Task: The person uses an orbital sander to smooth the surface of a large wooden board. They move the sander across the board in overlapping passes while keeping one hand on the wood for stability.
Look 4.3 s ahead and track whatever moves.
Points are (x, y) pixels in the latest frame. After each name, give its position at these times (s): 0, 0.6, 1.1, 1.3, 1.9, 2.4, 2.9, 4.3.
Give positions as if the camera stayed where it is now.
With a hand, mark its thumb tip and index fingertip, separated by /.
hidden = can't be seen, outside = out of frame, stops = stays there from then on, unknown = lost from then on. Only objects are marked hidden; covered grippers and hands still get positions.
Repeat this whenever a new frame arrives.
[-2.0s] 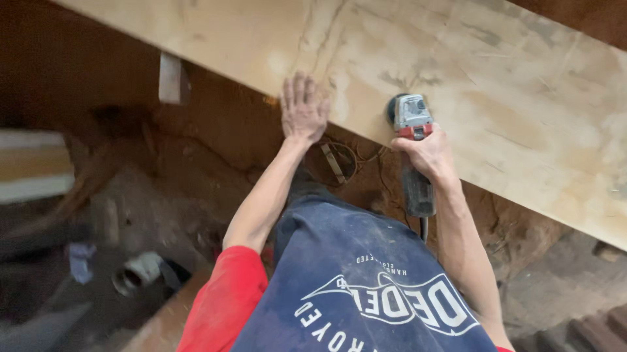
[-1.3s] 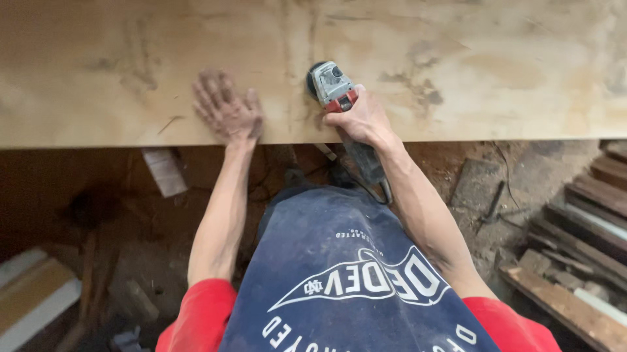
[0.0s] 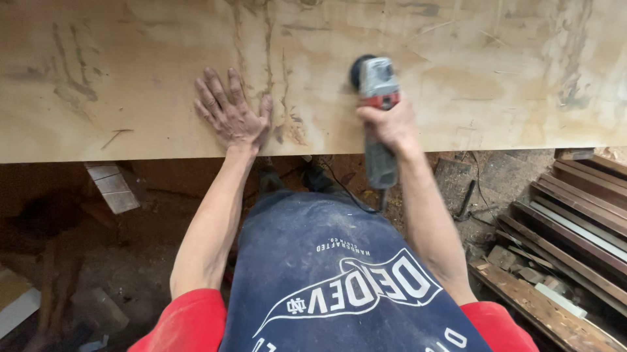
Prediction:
gray and red corded sander: (378, 117) (417, 143) (411, 153) (403, 147) (310, 23) (267, 20) (297, 12) (328, 85)
long pale wooden board: (313, 70) (313, 70) (313, 70) (313, 70) (313, 70) (313, 70) (313, 70) (227, 54)
left hand: (267, 97)/(227, 66) (268, 99)/(234, 70) (272, 96)/(238, 70) (267, 95)/(229, 69) (275, 94)/(243, 65) (272, 87)/(241, 58) (275, 88)/(244, 57) (237, 97)/(207, 83)
right hand: (360, 108)/(368, 97) (400, 133)/(406, 127) (399, 144)/(410, 131) (384, 139)/(393, 126) (289, 22)/(296, 14) (246, 19)/(252, 5) (272, 6)/outside (355, 54)/(319, 57)

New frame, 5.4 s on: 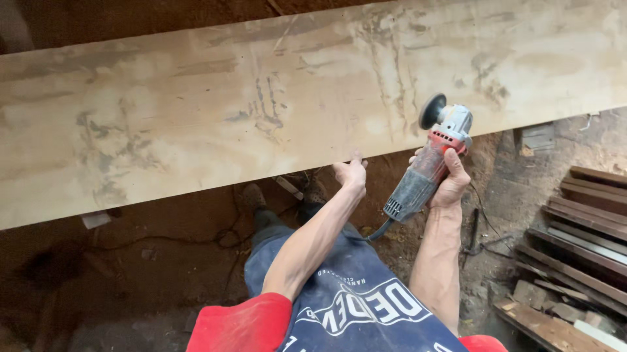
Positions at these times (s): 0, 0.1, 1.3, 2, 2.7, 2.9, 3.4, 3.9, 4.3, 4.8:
gray and red corded sander: (432, 159) (442, 162) (351, 141) (383, 139) (372, 148) (371, 148) (341, 117) (312, 81) (395, 62) (317, 57)
long pale wooden board: (313, 90) (318, 89) (334, 110) stops
left hand: (357, 152)/(349, 152) (365, 154)/(361, 154) (389, 192)/(372, 188) (310, 137)/(284, 110) (308, 138)/(281, 113) (308, 136)/(278, 113) (309, 136)/(276, 112) (310, 134)/(282, 109) (312, 132)/(284, 104) (315, 131)/(288, 103)
right hand: (456, 151)/(431, 140) (469, 153)/(442, 140) (339, 152)/(355, 127) (367, 139)/(382, 118) (353, 151)/(362, 133) (352, 153)/(365, 132) (323, 121)/(329, 106) (293, 84)/(299, 71) (374, 57)/(381, 51) (294, 54)/(304, 47)

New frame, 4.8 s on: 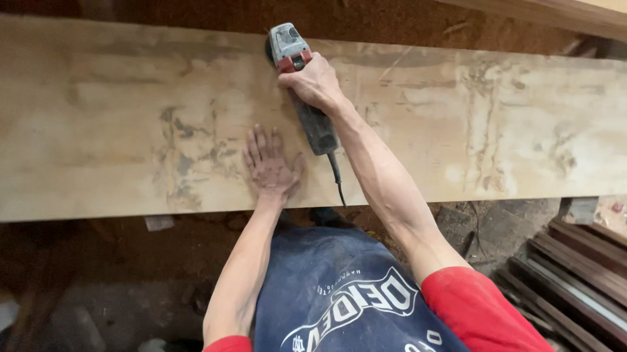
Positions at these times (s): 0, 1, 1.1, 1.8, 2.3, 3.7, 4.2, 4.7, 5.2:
gray and red corded sander: (304, 85) (403, 106) (388, 108) (446, 112) (440, 116) (357, 164) (348, 166) (342, 178) (336, 176)
left hand: (301, 156)/(273, 128) (310, 160)/(287, 121) (310, 160)/(288, 121) (310, 160)/(291, 126) (304, 161)/(287, 127) (303, 141)/(295, 116) (281, 139)/(273, 118) (252, 134)/(245, 119) (262, 153)/(249, 138)
right hand: (280, 82)/(291, 74) (387, 96)/(394, 94) (370, 100)/(378, 96) (431, 100)/(437, 99) (425, 107)/(432, 101) (341, 167)/(353, 149) (331, 169)/(342, 151) (321, 181)/(335, 158) (320, 184)/(333, 164)

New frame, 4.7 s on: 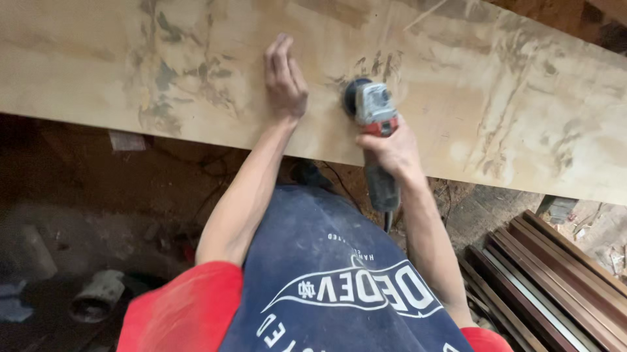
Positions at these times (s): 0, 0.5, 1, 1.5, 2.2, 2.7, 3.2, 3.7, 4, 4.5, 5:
gray and red corded sander: (379, 141) (371, 137) (401, 136) (382, 121) (419, 111) (417, 112) (404, 119) (391, 136) (404, 151) (406, 161) (413, 150)
left hand: (290, 57)/(288, 36) (292, 85)/(283, 62) (294, 87)/(277, 62) (296, 87)/(281, 62) (301, 84)/(283, 59) (299, 86)/(282, 63) (300, 87)/(282, 62) (296, 85)/(285, 63) (297, 86)/(280, 63) (305, 88)/(288, 63) (296, 84)/(275, 55)
right hand: (357, 137)/(377, 116) (354, 140)/(370, 122) (381, 134)/(395, 118) (362, 117)/(379, 104) (408, 103)/(414, 97) (404, 99)/(411, 97) (391, 111)/(402, 104) (374, 131)/(389, 120) (389, 147)/(401, 136) (392, 161)/(409, 148) (401, 142)/(405, 135)

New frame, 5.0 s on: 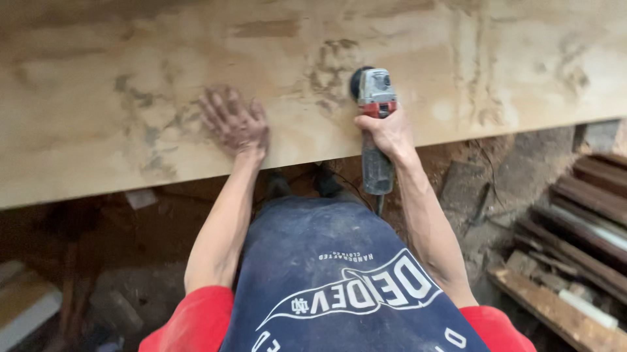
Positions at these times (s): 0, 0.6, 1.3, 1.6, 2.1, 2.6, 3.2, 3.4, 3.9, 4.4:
gray and red corded sander: (376, 125) (358, 125) (375, 79) (377, 71) (301, 95) (359, 120) (366, 131) (361, 130) (361, 130) (354, 125)
left hand: (255, 102)/(226, 84) (260, 100)/(235, 81) (264, 99)/(237, 79) (264, 101)/(234, 80) (257, 105)/(229, 91) (281, 129)/(260, 104) (298, 133)/(280, 108) (357, 173)/(347, 142) (361, 189)/(339, 143) (352, 188)/(335, 145)
right hand: (358, 121)/(365, 113) (337, 124)/(347, 113) (354, 75)/(362, 67) (358, 62)/(363, 60) (281, 97)/(290, 87) (384, 97)/(353, 97) (391, 114)/(364, 111) (381, 116)/(358, 116) (385, 127)/(357, 120) (382, 117)/(357, 106)

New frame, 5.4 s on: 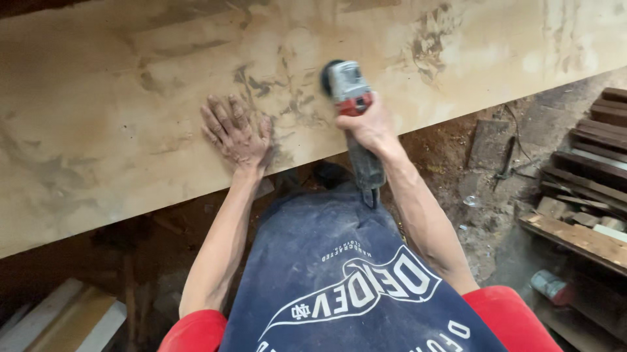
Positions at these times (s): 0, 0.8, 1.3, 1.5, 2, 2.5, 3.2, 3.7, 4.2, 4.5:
gray and red corded sander: (356, 119) (313, 117) (283, 105) (290, 99) (299, 119) (303, 113) (381, 120) (393, 138) (491, 121) (480, 86)
left hand: (266, 118)/(231, 95) (266, 116)/(231, 97) (262, 116)/(231, 96) (262, 116)/(230, 97) (259, 115)/(229, 96) (256, 116)/(224, 96) (249, 130)/(210, 113) (270, 133)/(237, 110) (323, 139)/(294, 106) (311, 149)/(286, 115)
right hand: (338, 119)/(358, 95) (294, 121)/(311, 96) (267, 107)/(274, 83) (270, 104)/(278, 81) (287, 127)/(295, 101) (286, 123)/(294, 96) (364, 122)/(378, 99) (379, 145)/(388, 126) (479, 116)/(489, 104) (465, 75)/(477, 66)

